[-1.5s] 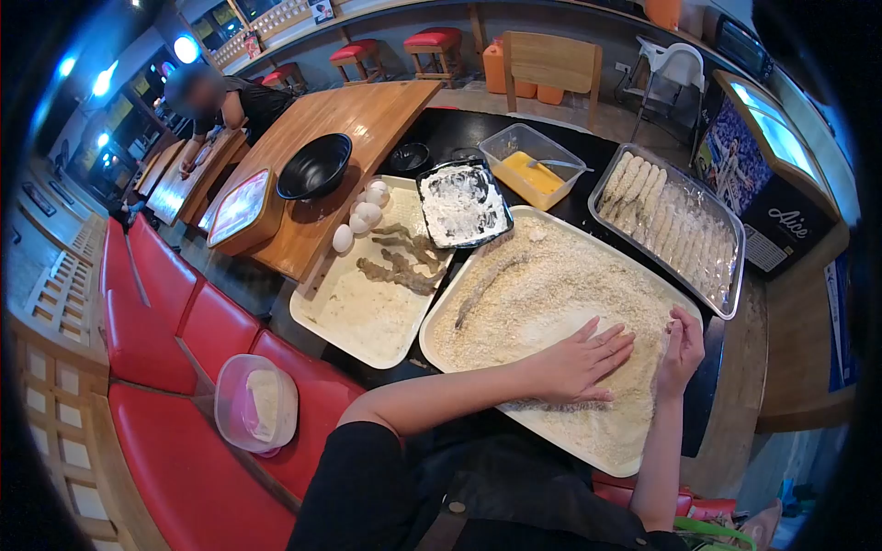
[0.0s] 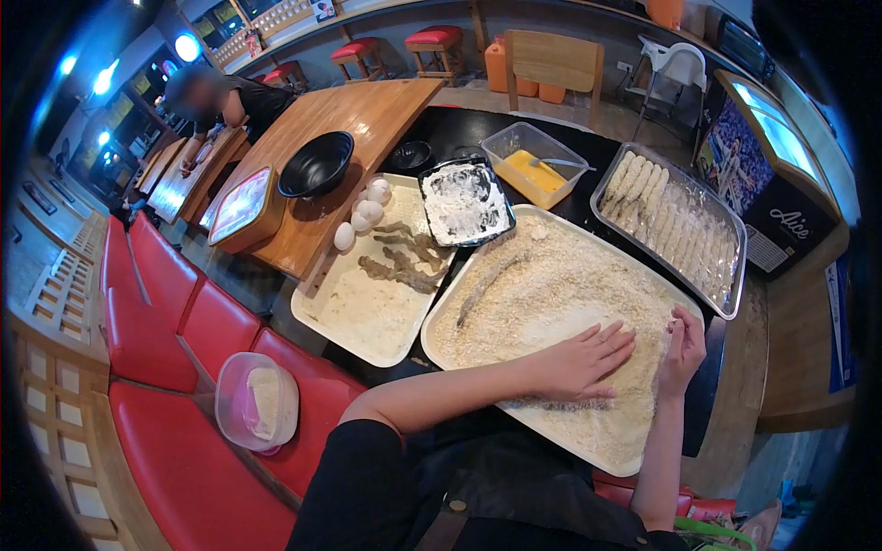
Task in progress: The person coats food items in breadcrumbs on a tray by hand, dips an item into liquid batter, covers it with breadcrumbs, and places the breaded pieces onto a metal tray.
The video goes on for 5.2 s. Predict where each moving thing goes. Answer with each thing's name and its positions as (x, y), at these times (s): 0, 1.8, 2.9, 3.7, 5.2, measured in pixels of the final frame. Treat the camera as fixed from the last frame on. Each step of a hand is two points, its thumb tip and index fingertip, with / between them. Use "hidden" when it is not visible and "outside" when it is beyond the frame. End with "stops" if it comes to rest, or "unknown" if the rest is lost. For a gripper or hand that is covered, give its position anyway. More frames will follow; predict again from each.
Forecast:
left hand: (613, 396)/(630, 345) (608, 357)/(619, 316) (608, 358)/(619, 317) unknown

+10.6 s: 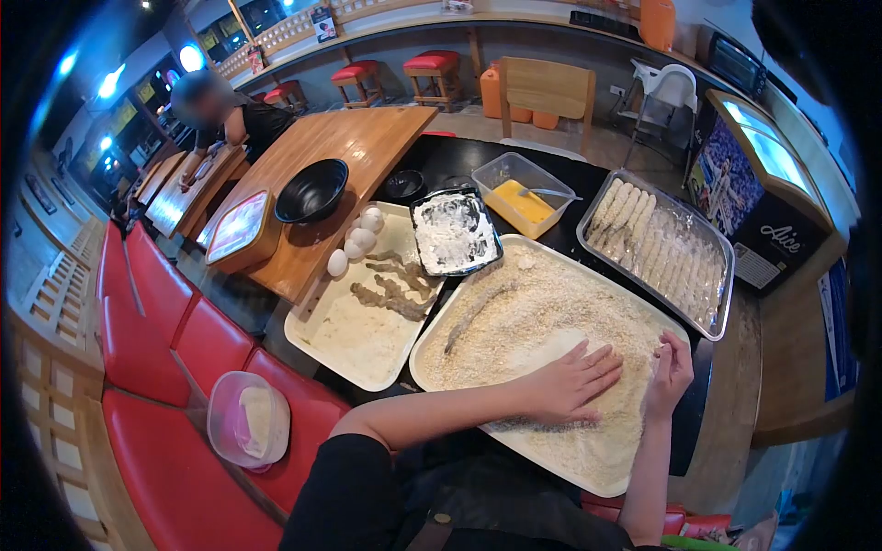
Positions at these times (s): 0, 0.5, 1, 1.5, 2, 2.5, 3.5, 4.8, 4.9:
left hand: (597, 419)/(618, 369) (574, 342)/(583, 319) (563, 331)/(564, 324) (564, 324)/(554, 327) (558, 323)/(547, 331) (553, 336)/(550, 335) (564, 327)/(557, 328) stops

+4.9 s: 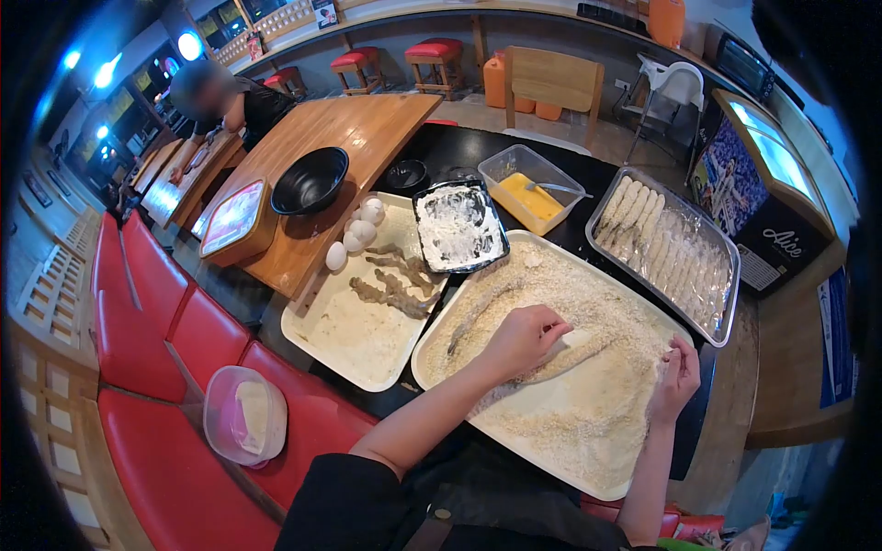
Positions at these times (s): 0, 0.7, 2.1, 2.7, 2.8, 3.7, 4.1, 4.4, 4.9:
breaded shrimp: (562, 362) (562, 362) (599, 359) (592, 378) (589, 392) hidden hidden hidden hidden
left hand: (568, 330)/(561, 330) (567, 338)/(555, 340) (592, 372)/(595, 349) (587, 382)/(586, 372) (582, 390)/(585, 379) (573, 412)/(601, 366) (589, 446)/(618, 397) (585, 403)/(609, 355) (592, 409)/(617, 362)
right hand: (676, 350)/(674, 337) (676, 349)/(675, 338) (628, 362)/(633, 345) (597, 384)/(601, 362) (601, 396)/(606, 372) (629, 371)/(632, 357) (637, 367)/(637, 355) stops

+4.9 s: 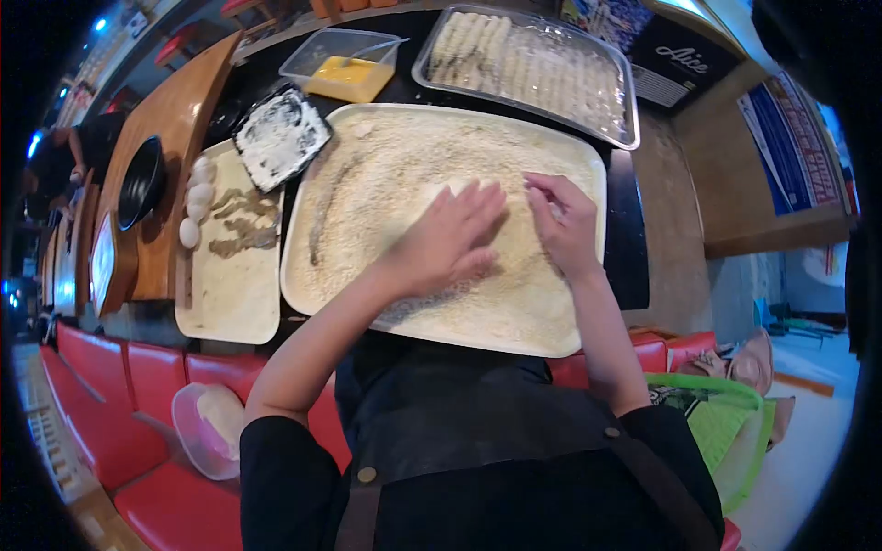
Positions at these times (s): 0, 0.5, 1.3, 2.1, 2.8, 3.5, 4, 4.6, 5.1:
breaded shrimp: hidden hidden (439, 207) (511, 65) (499, 56) (512, 52) stops
long flour-dusted shrimp: (324, 209) (324, 209) (324, 209) (324, 209) (324, 209) (324, 209) (324, 209) (335, 176) (370, 208)
left hand: (492, 259)/(499, 195) (509, 279)/(512, 214) (444, 226)/(422, 194) (538, 14)/(521, 19) (543, 49)/(529, 25) (522, 292)/(542, 258) (442, 124)/(447, 118) (333, 189)/(321, 172) (351, 233)/(341, 212)
right hand: (532, 190)/(525, 177) (533, 192)/(527, 178) (493, 207)/(484, 191) (564, 180)/(557, 167) (560, 181)/(555, 169) (580, 179)/(580, 158) (494, 158)/(504, 128) (447, 248)/(440, 196) (472, 233)/(472, 191)

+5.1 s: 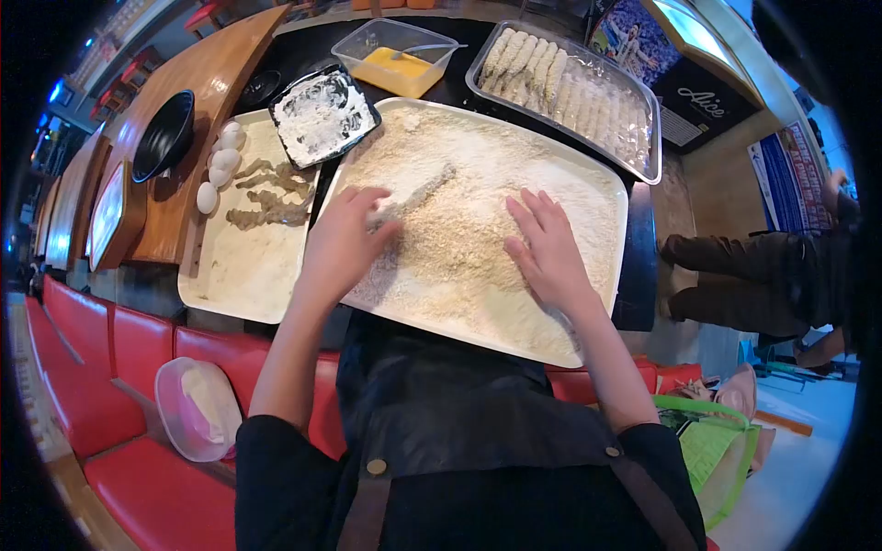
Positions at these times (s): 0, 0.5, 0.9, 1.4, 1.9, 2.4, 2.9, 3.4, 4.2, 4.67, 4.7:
long flour-dusted shrimp: (411, 201) (413, 200) (425, 177) (387, 40) (408, 80) (416, 57) (389, 70) (360, 30) (410, 35) (365, 68) (365, 68)
left hand: (392, 222)/(383, 200) (366, 233)/(368, 221) (406, 170)/(407, 152) outside (404, 75)/(407, 69) (416, 36)/(419, 34) (366, 50)/(363, 47) outside outside (354, 52)/(354, 47) (354, 51)/(354, 47)
right hand: (507, 241)/(512, 201) (547, 218)/(546, 191) (563, 212)/(562, 189) stops

